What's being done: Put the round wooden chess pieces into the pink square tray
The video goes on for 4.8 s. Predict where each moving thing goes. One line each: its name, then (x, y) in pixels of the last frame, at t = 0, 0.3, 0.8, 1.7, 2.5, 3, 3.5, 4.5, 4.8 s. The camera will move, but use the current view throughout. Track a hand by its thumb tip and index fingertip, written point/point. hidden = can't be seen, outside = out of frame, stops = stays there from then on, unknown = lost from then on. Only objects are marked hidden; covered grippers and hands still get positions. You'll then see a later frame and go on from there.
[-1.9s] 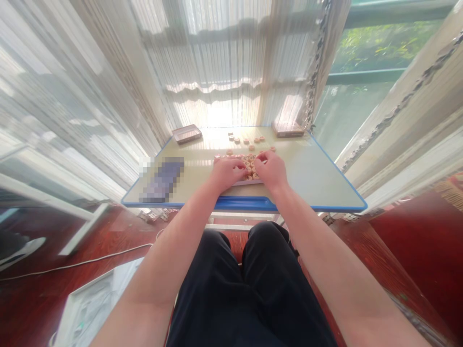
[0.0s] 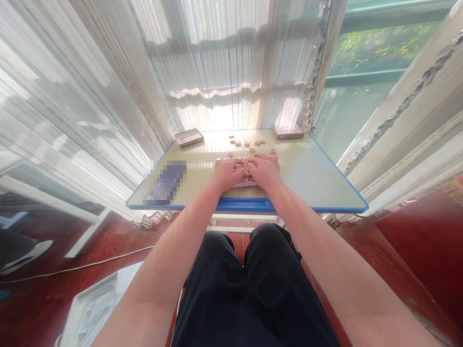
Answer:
round wooden chess piece with black character: hidden hidden hidden hidden hidden (224, 151) (245, 148) (249, 150) (252, 147)
left hand: (243, 168)/(245, 165) (243, 168)/(245, 165) (245, 168)/(244, 166) (231, 145)/(235, 142) (230, 157)/(228, 153) (227, 152)/(226, 148) (246, 152)/(246, 144) (246, 153)/(248, 142) (238, 156)/(240, 147)
right hand: (251, 163)/(247, 163) (250, 163)/(247, 163) (261, 157)/(257, 158) (263, 148)/(259, 146) (270, 146)/(264, 147) (268, 144)/(265, 146) (250, 154)/(246, 146) (248, 154)/(246, 150) (253, 150)/(249, 143)

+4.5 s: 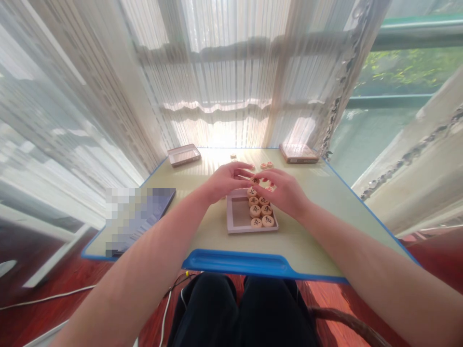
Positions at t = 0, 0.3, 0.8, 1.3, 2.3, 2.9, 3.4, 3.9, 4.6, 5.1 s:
round wooden chess piece with black character: (255, 179) (260, 177) (260, 186) (253, 214) (252, 216) (269, 230) stops
left hand: (253, 185)/(254, 169) (242, 186)/(245, 173) (236, 190)/(238, 190) (233, 189)/(234, 190) (231, 189)/(233, 190) (230, 189)/(233, 191) (230, 188)/(232, 191) (230, 188)/(232, 191) (232, 189)/(234, 191) (247, 185)/(249, 182)
right hand: (255, 186)/(253, 180) (261, 181)/(256, 172) (259, 190)/(257, 185) (251, 225)/(247, 218) (254, 220)/(249, 219) (264, 204)/(259, 206) (265, 204)/(259, 206) (265, 216)/(262, 216) (271, 182)/(269, 178) (268, 180)/(265, 170)

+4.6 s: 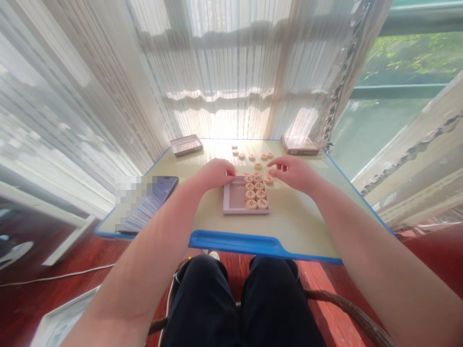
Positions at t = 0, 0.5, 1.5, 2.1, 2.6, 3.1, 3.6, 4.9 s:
left hand: (232, 178)/(233, 180) (245, 174)/(248, 172) (212, 143)/(221, 148) (233, 169)/(233, 166) (232, 161)/(231, 166) (232, 162)/(231, 166) (227, 152)/(229, 166) (231, 161)/(230, 161)
right hand: (270, 172)/(268, 168) (266, 171)/(264, 161) (252, 157)/(250, 153) (258, 161)/(249, 157) (250, 164)/(246, 161) (250, 163)/(246, 161) (247, 163)/(242, 158) (250, 154)/(244, 155)

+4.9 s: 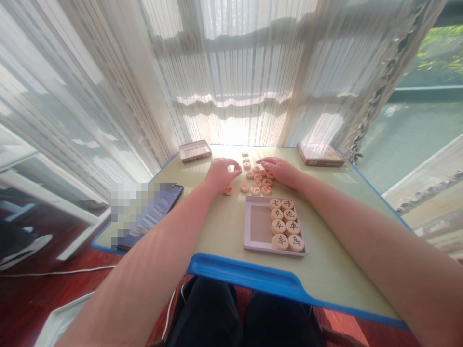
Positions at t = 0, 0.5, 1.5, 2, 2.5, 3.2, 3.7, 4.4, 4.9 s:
round wooden chess piece with red character: (237, 169) (247, 182) (250, 199) (248, 198) (249, 198) (251, 204) stops
round wooden chess piece with red character: hidden hidden hidden hidden hidden (251, 174) (246, 172) (261, 175) (266, 176)
left hand: (241, 171)/(240, 170) (254, 192)/(255, 187) (254, 206)/(256, 207) (253, 206)/(254, 206) (253, 206)/(254, 205) (248, 172)/(244, 175) (252, 173)/(251, 171) (258, 174)/(260, 171) (264, 184)/(264, 179)
right hand: (262, 164)/(255, 165) (260, 168)/(255, 168) (262, 169)/(258, 171) (262, 170)/(258, 172) (263, 169)/(259, 156) (264, 164)/(262, 156) (264, 158)/(263, 152) (268, 179)/(264, 176) (269, 177)/(269, 172)

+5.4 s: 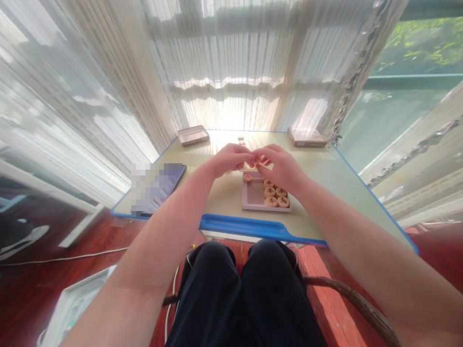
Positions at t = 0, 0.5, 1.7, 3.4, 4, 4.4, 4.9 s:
round wooden chess piece with red character: (257, 160) (256, 161) (249, 186) stops
left hand: (255, 160)/(255, 164) (253, 161)/(249, 167) (244, 157)/(240, 166) (232, 165)/(238, 160) (239, 162)/(251, 154) (241, 164)/(249, 159) (239, 163)/(251, 161)
right hand: (257, 167)/(250, 158) (257, 166)/(253, 162) (249, 190)/(248, 188) (268, 154)/(263, 157) unknown

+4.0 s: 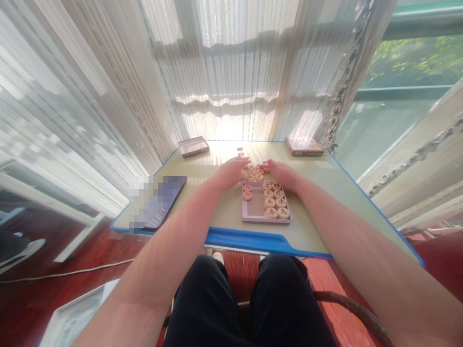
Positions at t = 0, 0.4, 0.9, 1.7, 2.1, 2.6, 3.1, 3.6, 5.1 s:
round wooden chess piece with red character: hidden hidden hidden (267, 175) (268, 172) (251, 182) (249, 184) stops
left hand: (237, 172)/(249, 164) (239, 174)/(247, 169) (237, 173)/(249, 171) (235, 171)/(243, 172) (233, 170)/(243, 170) (234, 169)/(242, 169) (237, 170)/(243, 171) (237, 170)/(243, 171) (245, 172)/(253, 173)

